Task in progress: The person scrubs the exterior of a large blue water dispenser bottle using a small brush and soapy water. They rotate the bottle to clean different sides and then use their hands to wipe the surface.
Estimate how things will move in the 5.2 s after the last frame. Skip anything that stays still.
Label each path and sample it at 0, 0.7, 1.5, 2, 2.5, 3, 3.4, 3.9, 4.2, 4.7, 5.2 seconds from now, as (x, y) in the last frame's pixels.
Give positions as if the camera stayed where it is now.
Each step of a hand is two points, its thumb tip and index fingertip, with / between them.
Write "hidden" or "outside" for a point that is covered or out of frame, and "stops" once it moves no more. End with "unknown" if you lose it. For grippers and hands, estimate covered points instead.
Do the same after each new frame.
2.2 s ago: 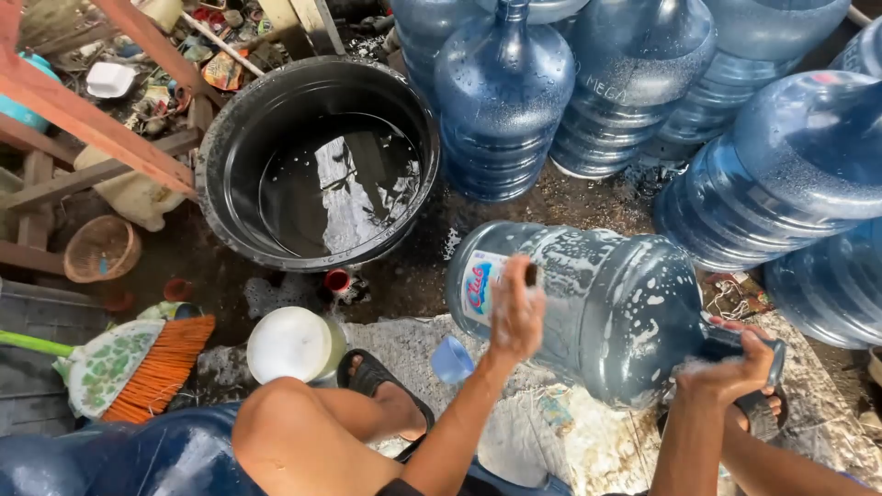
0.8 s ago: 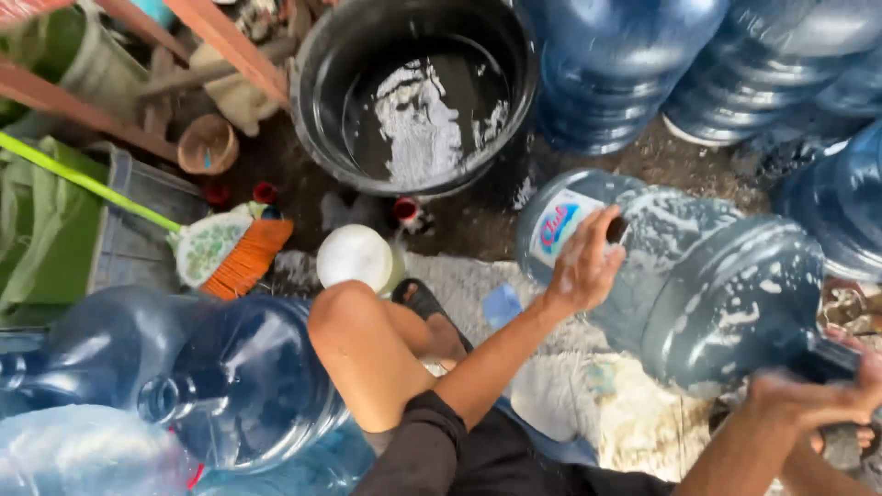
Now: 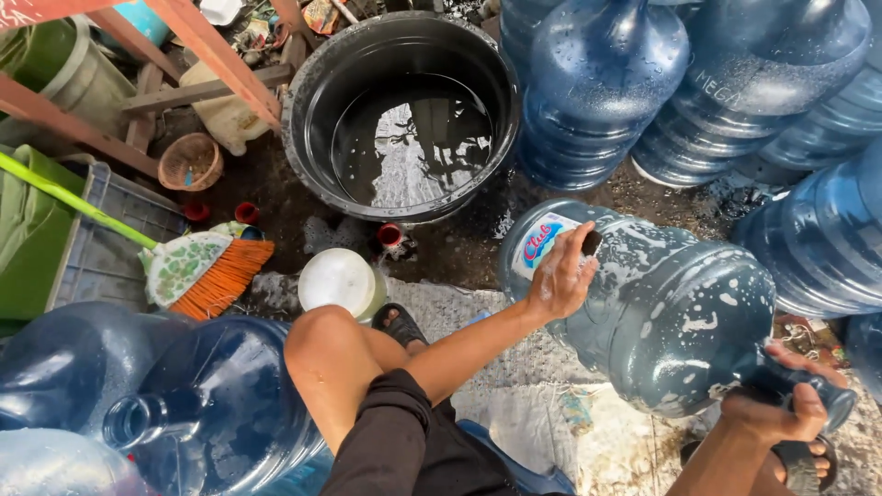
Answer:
large blue water bottle with Club label: (650, 310) (652, 312) (655, 312) (660, 313) (660, 304) (657, 294) (663, 295) stops
small dark scrubbing brush: (590, 242) (588, 247) (594, 248) (615, 242) (611, 239) (605, 244) (621, 238) (622, 238) (655, 267) (616, 262) (606, 269)
left hand: (594, 260)/(589, 226) (592, 263)/(587, 227) (598, 263)/(593, 225) (617, 253)/(621, 227) (608, 250)/(612, 217) (601, 264)/(611, 227) (621, 262)/(627, 222) (620, 259)/(627, 221) (628, 255)/(650, 230) (615, 280)/(615, 243) (602, 286)/(603, 247)
right hand: (808, 390)/(807, 371) (808, 396)/(797, 392) (816, 391)/(814, 375) (840, 390)/(829, 370) (822, 375)/(827, 357) (818, 372)/(819, 350) (834, 382)/(821, 366) (828, 390)/(814, 377) (830, 378)/(829, 361) (829, 388)/(811, 370) (831, 390)/(816, 375)

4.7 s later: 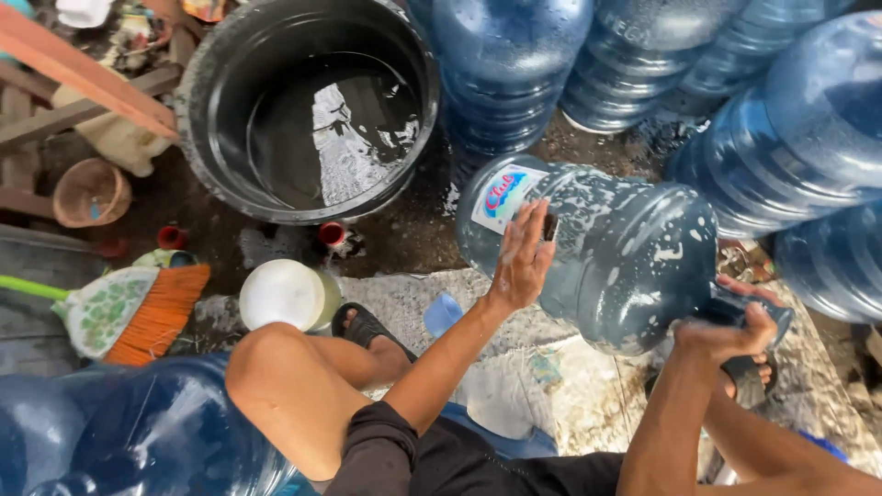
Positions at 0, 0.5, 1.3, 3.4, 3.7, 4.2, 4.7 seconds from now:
large blue water bottle with Club label: (599, 255) (601, 255) (596, 262) (580, 276) (572, 273) (581, 266) (572, 265)
small dark scrubbing brush: (549, 226) (539, 235) (538, 239) (586, 209) (591, 219) (590, 288) (596, 299)
left hand: (550, 245)/(545, 207) (539, 253)/(533, 213) (538, 256)/(534, 215) (572, 212)/(571, 181) (578, 231)/(584, 198) (574, 273)/(572, 240) (582, 275)/(581, 243)
right hand: (755, 313)/(739, 298) (757, 314)/(744, 301) (727, 307)/(729, 312) (726, 332)/(725, 305) (727, 336)/(725, 313) (744, 329)/(743, 318) (745, 328)/(730, 325)

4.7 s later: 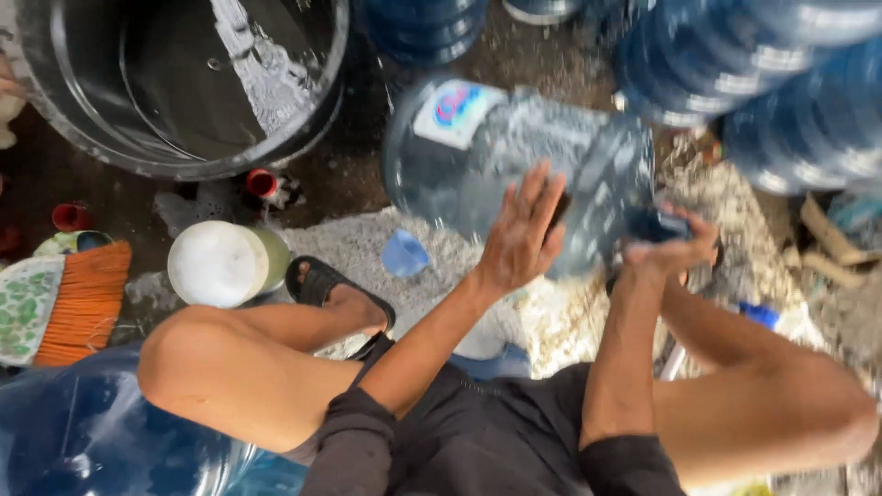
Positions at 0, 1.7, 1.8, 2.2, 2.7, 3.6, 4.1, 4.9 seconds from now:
large blue water bottle with Club label: (531, 176) (505, 186) (506, 182) (495, 188) (497, 200) (517, 193) stops
small dark scrubbing brush: (558, 209) (212, 247) (241, 216) (575, 155) (526, 273) (529, 271) (528, 269) (532, 264)
left hand: (541, 186)/(538, 150) (287, 280)/(283, 279) (254, 215)/(260, 220) (565, 180)/(585, 136) (526, 279)/(540, 259) (532, 278)/(541, 259) (522, 282)/(536, 257) (524, 279)/(539, 253)
right hand: (706, 218)/(692, 217) (651, 214)/(638, 220) (645, 216)/(639, 220) (643, 216)/(633, 214) (636, 221)/(627, 226) (617, 218)/(610, 223) (620, 217)/(615, 224) (628, 216)/(625, 225)

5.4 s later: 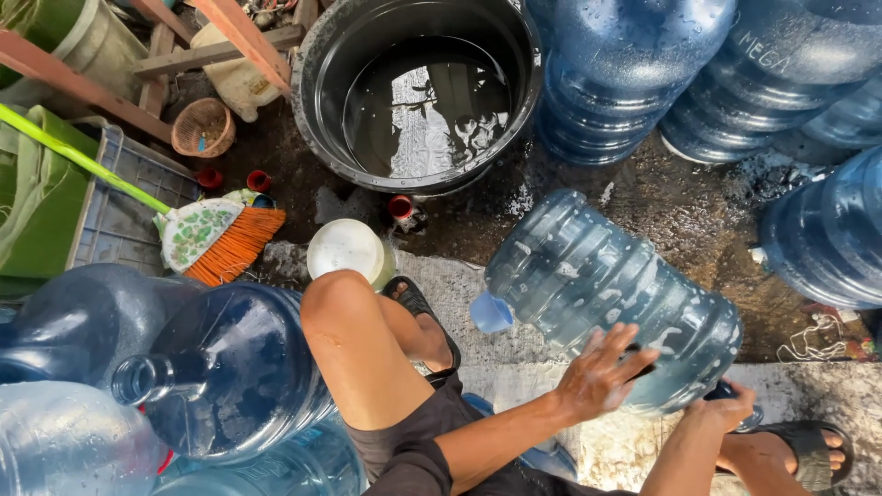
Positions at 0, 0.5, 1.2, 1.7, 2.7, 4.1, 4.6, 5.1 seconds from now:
large blue water bottle with Club label: (617, 303) (605, 292) (587, 296) (595, 284) (651, 286) (655, 287) (638, 285) (633, 293)
small dark scrubbing brush: (638, 361) (659, 333) (662, 325) (647, 352) (649, 253) (720, 266) (721, 268) (701, 239)
left hand: (632, 378)/(657, 350) (674, 346)/(681, 302) (677, 344)/(698, 310) (652, 376)/(667, 340) (653, 272)/(661, 222) (707, 295)/(758, 255) (698, 291)/(761, 264) (697, 266)/(712, 221)
right hand: (738, 378)/(732, 389) (748, 375)/(741, 379) (736, 383)/(724, 385) (739, 381)/(721, 389) (805, 358)/(819, 367) (795, 352)/(810, 362) (789, 347)/(798, 356) (819, 382)/(821, 382)

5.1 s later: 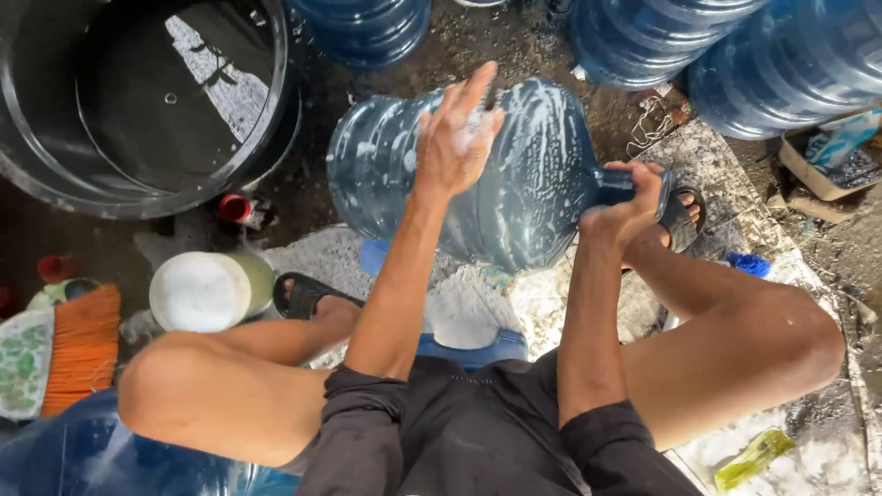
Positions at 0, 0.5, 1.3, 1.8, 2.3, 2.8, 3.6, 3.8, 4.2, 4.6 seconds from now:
large blue water bottle with Club label: (473, 176) (475, 171) (501, 156) (444, 209) (454, 183) (462, 175) (459, 185) (468, 186) (472, 179) (473, 177)
small dark scrubbing brush: (488, 96) (480, 75) (509, 242) (494, 207) (511, 146) (487, 252) (486, 255) (491, 259) (486, 253) (489, 250)
left hand: (498, 125)/(488, 73) (484, 109)/(479, 59) (519, 237)/(525, 216) (507, 217)/(508, 188) (516, 166)/(518, 119) (499, 249)/(498, 224) (496, 263)/(500, 243) (494, 265)/(499, 246) (487, 265)/(488, 246) (489, 265)/(488, 243)
right hand: (639, 172)/(643, 170) (655, 177)/(650, 183) (648, 205)/(637, 213) (601, 226)/(592, 240) (597, 199)/(594, 200) (595, 199)/(589, 206) (592, 195)/(582, 205) (584, 182)/(575, 189) (581, 178)/(573, 189) (592, 188)/(586, 203)

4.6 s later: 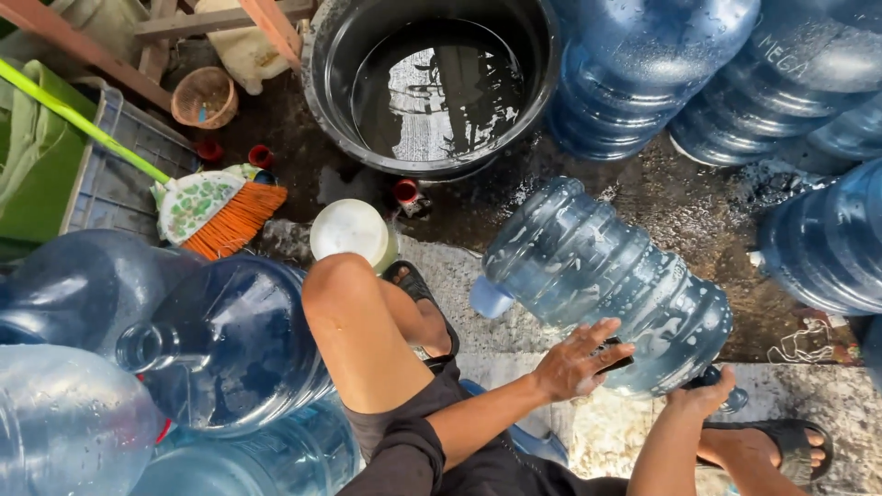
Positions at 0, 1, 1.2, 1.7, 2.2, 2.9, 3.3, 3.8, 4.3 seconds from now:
large blue water bottle with Club label: (611, 287) (609, 282) (632, 269) (622, 275) (615, 279) (644, 270) (641, 272) (644, 286) (625, 291)
small dark scrubbing brush: (615, 354) (607, 338) (688, 269) (749, 251) (737, 277) (652, 382) (625, 241) (640, 283) (663, 225)
left hand: (599, 367)/(625, 348) (625, 343)/(630, 313) (688, 295)/(703, 251) (732, 286)/(756, 239) (727, 298)/(766, 254) (661, 386)/(686, 383) (636, 258)/(650, 228) (634, 290)/(650, 265) (656, 250)/(681, 218)
right hand: (727, 365)/(706, 374) (753, 373)/(738, 379) (769, 373)/(753, 377) (785, 382)/(772, 379) (795, 371)/(784, 373) (801, 378)/(789, 381) (791, 398)/(778, 398) (786, 412)/(765, 410) (789, 408)/(770, 408)

